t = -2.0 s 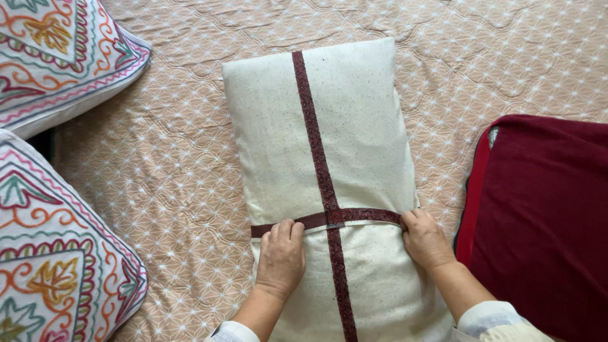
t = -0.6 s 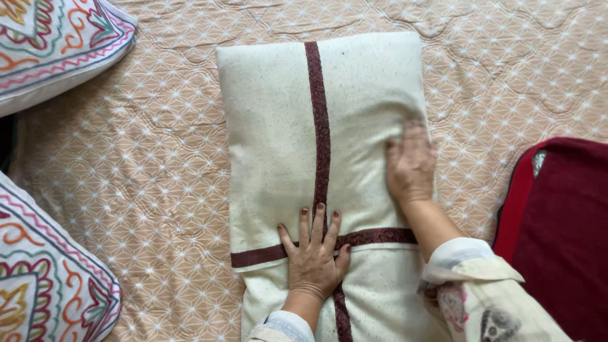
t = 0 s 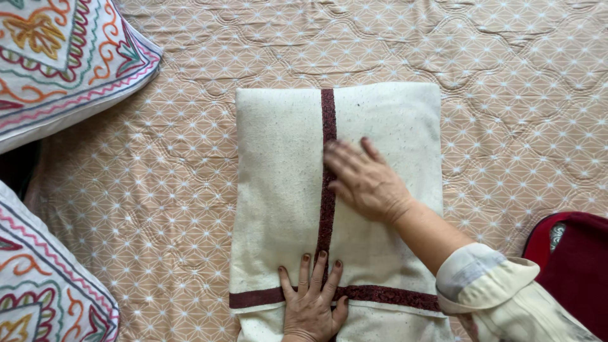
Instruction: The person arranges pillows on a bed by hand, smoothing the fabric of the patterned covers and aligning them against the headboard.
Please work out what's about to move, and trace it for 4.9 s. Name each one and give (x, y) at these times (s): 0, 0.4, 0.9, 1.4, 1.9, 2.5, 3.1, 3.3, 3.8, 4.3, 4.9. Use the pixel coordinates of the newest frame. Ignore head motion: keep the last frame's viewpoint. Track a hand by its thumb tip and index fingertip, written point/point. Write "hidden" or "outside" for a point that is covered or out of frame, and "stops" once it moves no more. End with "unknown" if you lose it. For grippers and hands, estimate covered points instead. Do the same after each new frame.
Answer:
rectangular white pillow with paisley embroidery and maroon-striped back: (325, 256) (325, 256) (325, 256) (325, 256) (325, 256) (325, 256) (325, 319) outside outside hidden hidden
left hand: (344, 297)/(337, 261) (344, 299)/(337, 262) (359, 297)/(355, 255) (291, 128)/(271, 108) (262, 242)/(240, 214) (321, 322)/(298, 280) outside outside unknown
right hand: (346, 160)/(352, 126) (343, 203)/(359, 168) (361, 232)/(383, 207) (359, 231)/(378, 206) (360, 234)/(380, 207) (433, 298)/(452, 285) outside unknown

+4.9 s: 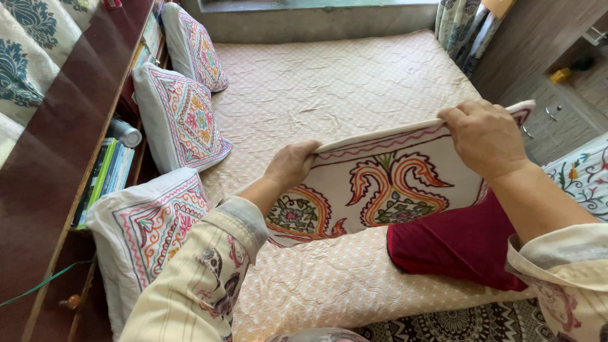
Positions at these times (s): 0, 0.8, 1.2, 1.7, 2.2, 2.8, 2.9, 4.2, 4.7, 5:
rectangular white pillow with paisley embroidery and maroon-striped back: (371, 185) (400, 198) (383, 210) (392, 187) (367, 169) (328, 135) (324, 113) outside outside outside
left hand: (316, 155)/(322, 148) (292, 198)/(295, 195) (294, 171)/(297, 167) (307, 166)/(307, 160) (279, 134)/(277, 124) (243, 112)/(240, 112) (238, 93)/(236, 92) outside outside outside
right hand: (451, 124)/(444, 117) (495, 123)/(482, 115) (507, 184)/(525, 168) (517, 157)/(515, 158) (488, 117)/(492, 117) (423, 81)/(427, 81) (420, 56)/(421, 55) outside outside outside

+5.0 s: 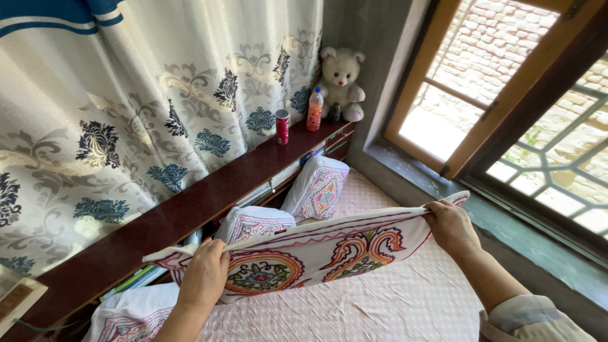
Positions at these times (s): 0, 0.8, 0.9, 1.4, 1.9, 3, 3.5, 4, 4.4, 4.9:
rectangular white pillow with paisley embroidery and maroon-striped back: (312, 255) (321, 220) (318, 220) (278, 242) (257, 260) (254, 262) (258, 261) (258, 256) (254, 262) (251, 259)
left hand: (227, 252)/(221, 251) (257, 243)/(248, 241) (257, 249)/(249, 248) (235, 268)/(230, 267) (219, 270)/(214, 269) (231, 278)/(223, 273) (219, 295)/(208, 297) (216, 313)/(217, 313) (221, 300)/(216, 299) (246, 285)/(243, 280)
right hand: (425, 213)/(426, 207) (375, 162)/(375, 159) (367, 165)/(367, 163) (324, 208)/(323, 206) (293, 219)/(295, 217) (253, 233)/(245, 229) (222, 254)/(218, 250) (215, 248)/(217, 249) (222, 258)/(214, 256) (267, 254)/(262, 246)

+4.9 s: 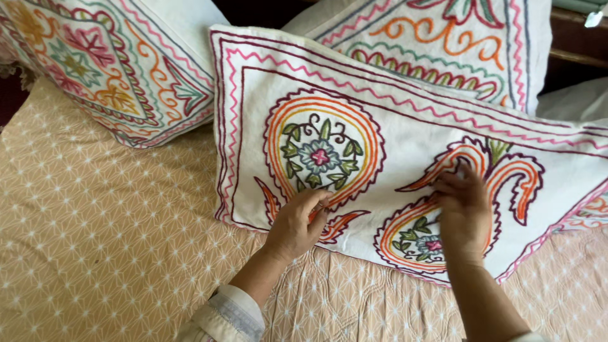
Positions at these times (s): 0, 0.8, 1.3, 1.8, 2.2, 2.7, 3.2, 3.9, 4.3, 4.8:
rectangular white pillow with paisley embroidery and maroon-striped back: (391, 166) (361, 164) (363, 166) (371, 164) (367, 165) (384, 177) (375, 181) (361, 189) (355, 185) (353, 177)
left hand: (323, 211)/(327, 194) (316, 254)/(327, 249) (311, 239)/(312, 234) (314, 240)/(319, 234) (309, 239)/(314, 233) (351, 260)/(356, 245) (425, 237)/(431, 221) (456, 248)/(460, 207) (460, 251)/(466, 208) (456, 246)/(462, 207)
right hand: (438, 197)/(446, 168) (379, 268)/(369, 260) (344, 250)/(348, 243) (367, 253)/(358, 244) (407, 263)/(394, 262) (484, 283)/(475, 274) (493, 249)/(512, 227) (489, 251)/(490, 241) (479, 266)/(479, 256) (463, 288)/(469, 283)

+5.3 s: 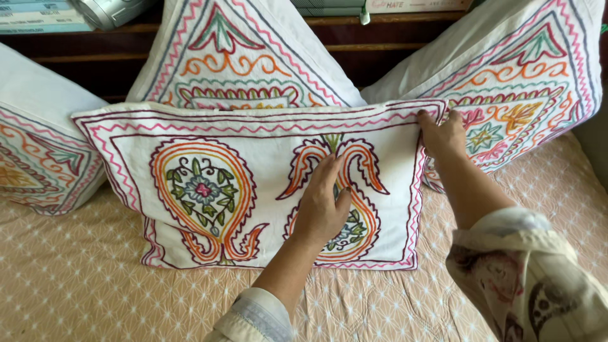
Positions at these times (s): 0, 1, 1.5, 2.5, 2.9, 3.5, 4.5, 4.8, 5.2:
rectangular white pillow with paisley embroidery and maroon-striped back: (271, 190) (183, 197) (179, 189) (157, 200) (207, 188) (228, 179) stops
left hand: (345, 191)/(339, 158) (259, 147)/(245, 121) (214, 141)/(204, 119) (224, 141)/(226, 129) (265, 149)/(265, 137) (276, 171)/(276, 161) (290, 189)/(292, 178) (290, 188)/(292, 177) (294, 190)/(299, 179)
right hand: (431, 110)/(453, 105) (277, 118)/(287, 106) (252, 73)/(259, 77) (298, 115)/(288, 89) (362, 134)/(359, 103) (348, 184)/(344, 166) (362, 220)/(359, 210) (359, 223)/(351, 216) (378, 212)/(371, 199)

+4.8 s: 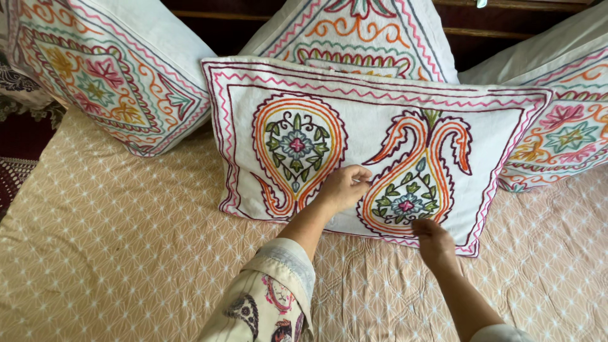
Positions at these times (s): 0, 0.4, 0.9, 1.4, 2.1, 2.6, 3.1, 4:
left hand: (368, 185)/(369, 175) (375, 187)/(379, 177) (392, 188)/(397, 173) (434, 194)/(437, 122) unknown
right hand: (422, 231)/(414, 223) (451, 222)/(443, 208) (518, 205)/(517, 177) outside unknown

